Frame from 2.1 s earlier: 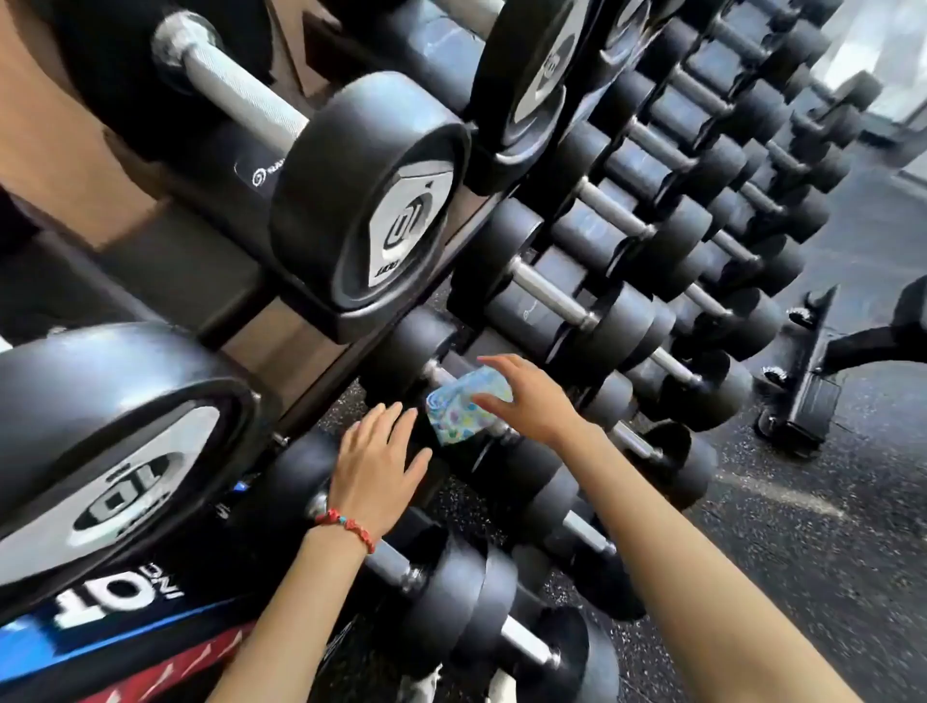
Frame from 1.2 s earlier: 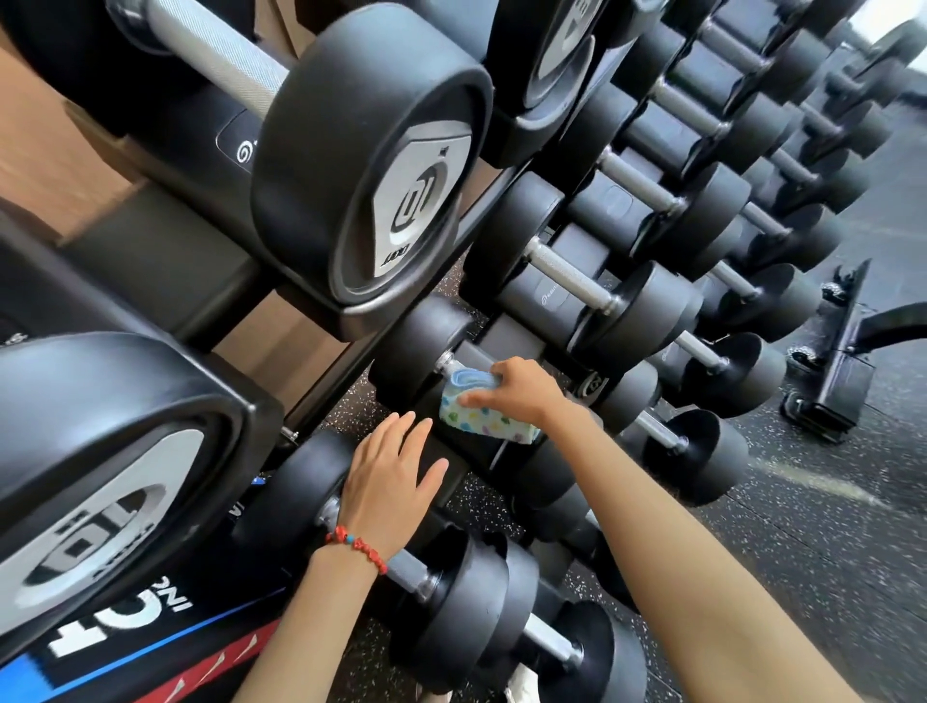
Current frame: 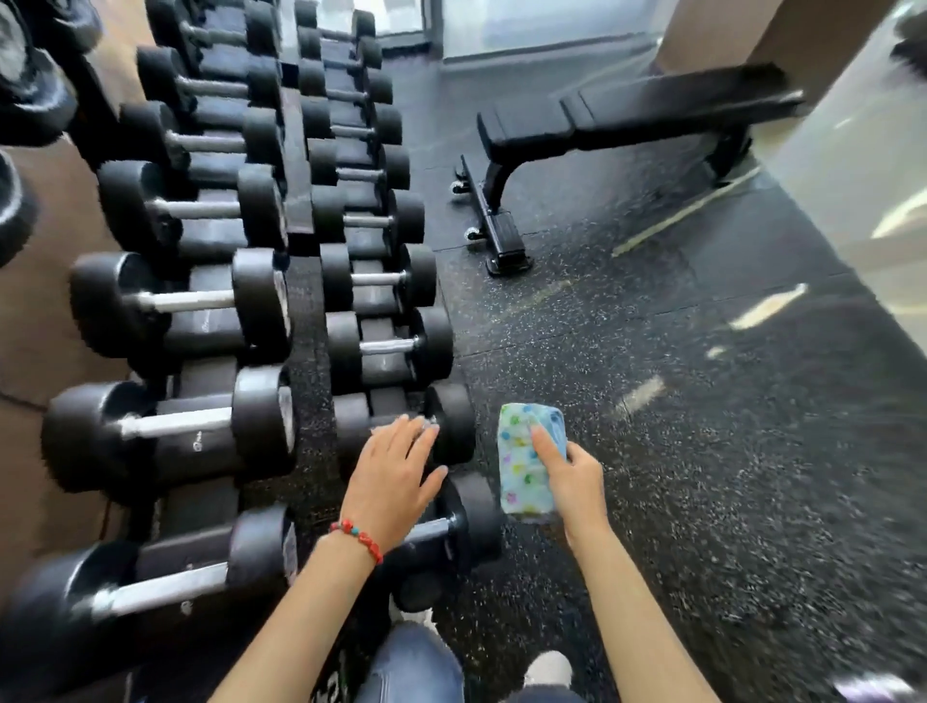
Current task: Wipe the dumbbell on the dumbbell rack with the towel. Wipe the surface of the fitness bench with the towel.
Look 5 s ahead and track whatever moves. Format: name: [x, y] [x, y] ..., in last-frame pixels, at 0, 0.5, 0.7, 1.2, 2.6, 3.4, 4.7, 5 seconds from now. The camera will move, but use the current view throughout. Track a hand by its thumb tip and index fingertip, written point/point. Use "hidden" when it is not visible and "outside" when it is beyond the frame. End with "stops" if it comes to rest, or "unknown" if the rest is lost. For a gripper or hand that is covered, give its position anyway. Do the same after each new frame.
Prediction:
light blue polka-dot towel: [530, 459] [874, 666] outside outside outside outside outside outside
left hand: [440, 466]/[427, 441] [773, 596]/[738, 551] [879, 660]/[839, 607] outside outside outside outside outside
right hand: [530, 431]/[529, 451] [893, 637]/[878, 649] outside outside outside outside outside outside

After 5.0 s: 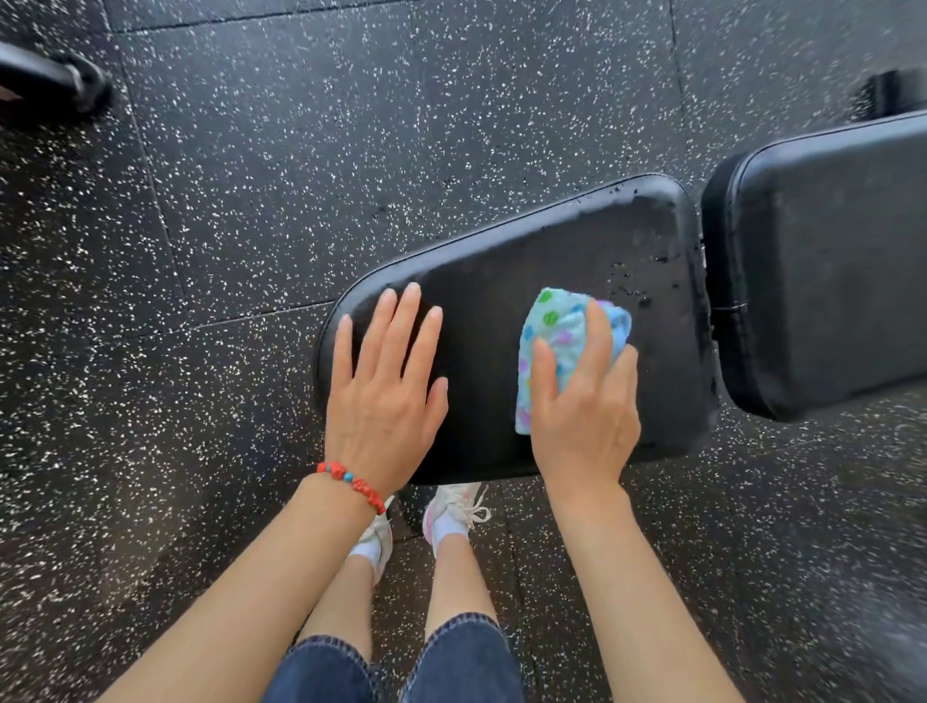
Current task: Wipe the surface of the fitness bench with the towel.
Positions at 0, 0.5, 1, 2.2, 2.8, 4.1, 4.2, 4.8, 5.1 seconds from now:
light blue polka-dot towel: [565, 352] [616, 344] [662, 263] [828, 334] [809, 270] [900, 230] [914, 295] outside outside
left hand: [428, 367]/[423, 304] [468, 360]/[466, 296] [496, 358]/[495, 293] [677, 341]/[670, 272] [679, 306]/[667, 242] [800, 282]/[792, 216] [809, 276]/[798, 213] [852, 257]/[834, 195] [902, 249]/[885, 188]
right hand: [547, 338]/[591, 306] [599, 329]/[642, 300] [642, 248]/[682, 217] [826, 316]/[848, 283] [809, 254]/[825, 229] [898, 215]/outside [903, 274]/outside outside outside

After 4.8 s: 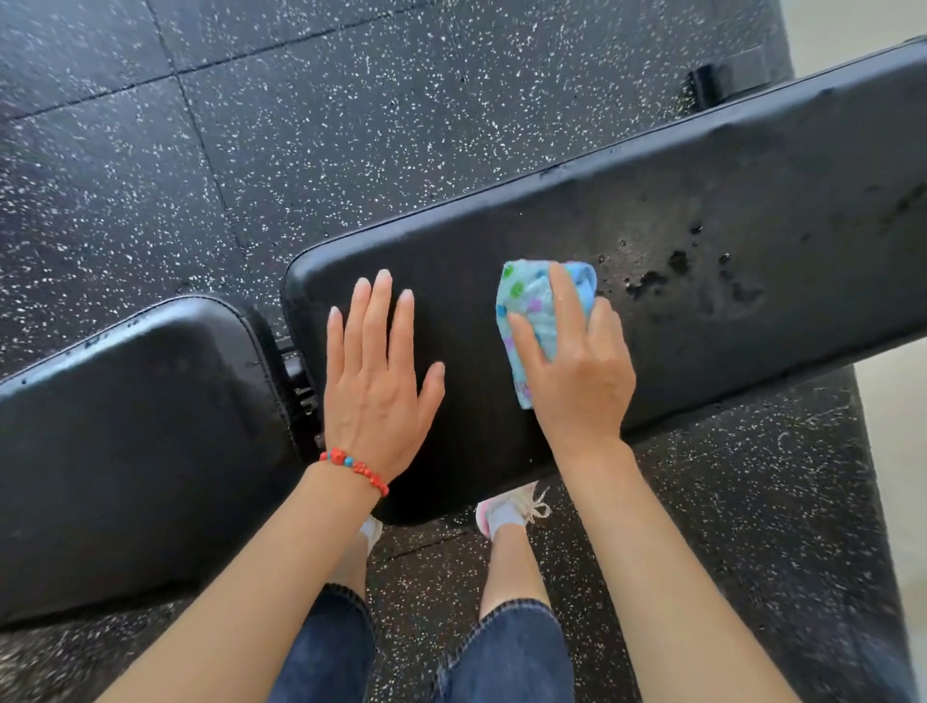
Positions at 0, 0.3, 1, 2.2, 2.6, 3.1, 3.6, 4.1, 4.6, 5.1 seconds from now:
light blue polka-dot towel: [540, 323] [567, 348] [642, 271] [746, 301] [786, 294] [899, 251] [911, 191] [890, 121] [880, 79] [847, 169]
left hand: [429, 350]/[398, 287] [498, 330]/[465, 269] [533, 316]/[500, 256] [674, 283]/[662, 217] [687, 280]/[682, 215] [755, 245]/[739, 179] [752, 246]/[735, 181] [716, 218]/[682, 165] [709, 228]/[679, 171] [659, 254]/[630, 194]
right hand: [528, 307]/[562, 273] [549, 326]/[578, 291] [629, 249]/[657, 216] [736, 284]/[766, 250] [783, 269]/[813, 246] [889, 231]/[922, 205] [899, 169]/[924, 142] [872, 98]/[896, 71] [875, 50]/[898, 25] [840, 142]/[858, 121]

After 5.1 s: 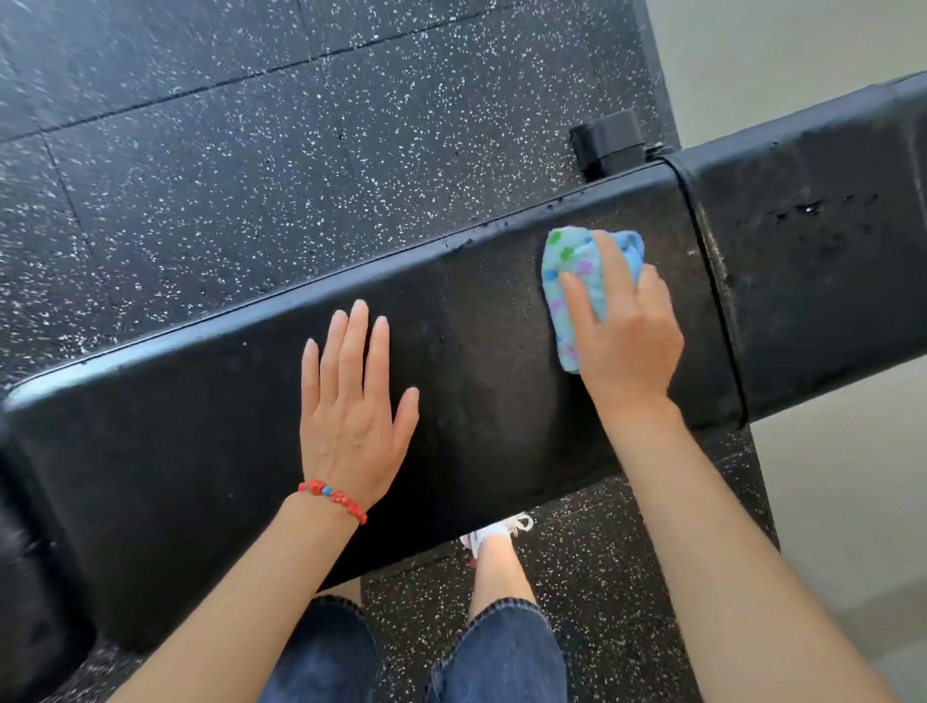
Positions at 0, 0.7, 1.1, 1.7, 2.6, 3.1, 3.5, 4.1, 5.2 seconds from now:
light blue polka-dot towel: [587, 290] [870, 276] [753, 263] [769, 207] [750, 233] [809, 296] [915, 285] outside outside
left hand: [403, 375]/[371, 315] [669, 296]/[639, 242] [664, 284]/[636, 229] [670, 281]/[639, 226] [668, 282]/[635, 230] [732, 306]/[718, 247] [740, 303]/[720, 243] [807, 242]/[789, 179] [872, 307]/[822, 248]
right hand: [570, 267]/[597, 242] [862, 252]/[883, 221] [736, 242]/[745, 212] [773, 180]/[783, 155] [744, 223]/[748, 195] [809, 275]/[816, 249] [911, 271]/[924, 247] outside outside

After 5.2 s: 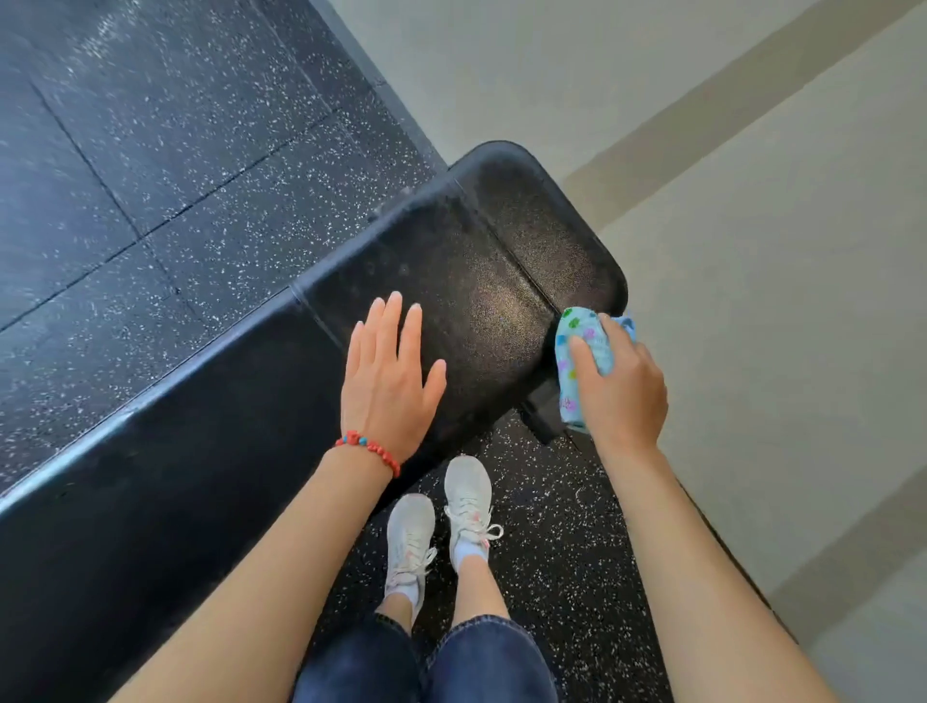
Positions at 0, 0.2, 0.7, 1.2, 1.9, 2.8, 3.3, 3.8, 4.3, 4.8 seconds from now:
light blue polka-dot towel: [588, 362] [626, 453] outside outside outside outside outside outside outside outside
left hand: [436, 358]/[409, 318] [452, 422]/[431, 366] [732, 632]/[665, 504] outside outside outside outside outside outside outside
right hand: [580, 336]/[600, 311] [620, 425]/[650, 396] outside outside outside outside outside outside outside outside

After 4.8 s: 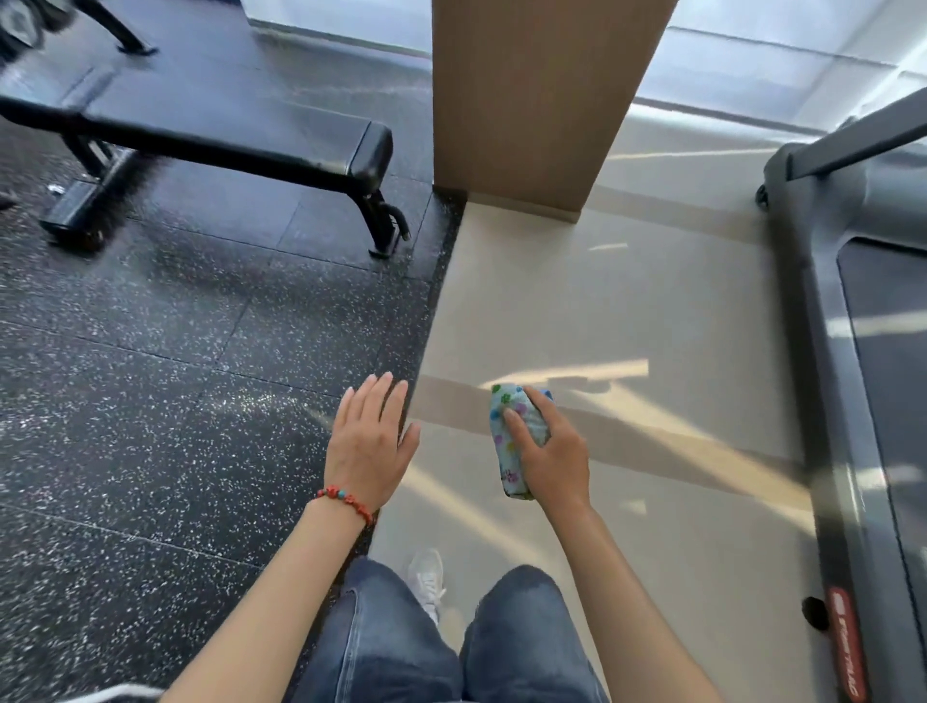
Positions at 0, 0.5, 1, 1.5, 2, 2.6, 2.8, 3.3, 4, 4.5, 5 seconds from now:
light blue polka-dot towel: [517, 436] [477, 241] [401, 141] [353, 80] [370, 91] [364, 148] [366, 152] [365, 153] [358, 127] [330, 147] [311, 154]
left hand: [415, 416]/[395, 394] [393, 222]/[376, 235] [329, 117]/[318, 139] [290, 70]/[284, 78] [323, 82]/[318, 88] [336, 147]/[336, 141] [335, 157]/[336, 145] [336, 156]/[336, 144] [312, 150]/[311, 138] [309, 145]/[308, 138] [273, 138]/[273, 128]
right hand: [508, 411]/[523, 385] [465, 220]/[475, 208] [389, 123]/[399, 118] [346, 66]/[359, 65] [366, 82]/[377, 81] [360, 143]/[372, 143] [362, 145]/[374, 144] [359, 148]/[371, 148] [352, 119]/[362, 119] [327, 144]/[334, 139] [311, 157]/[316, 143]

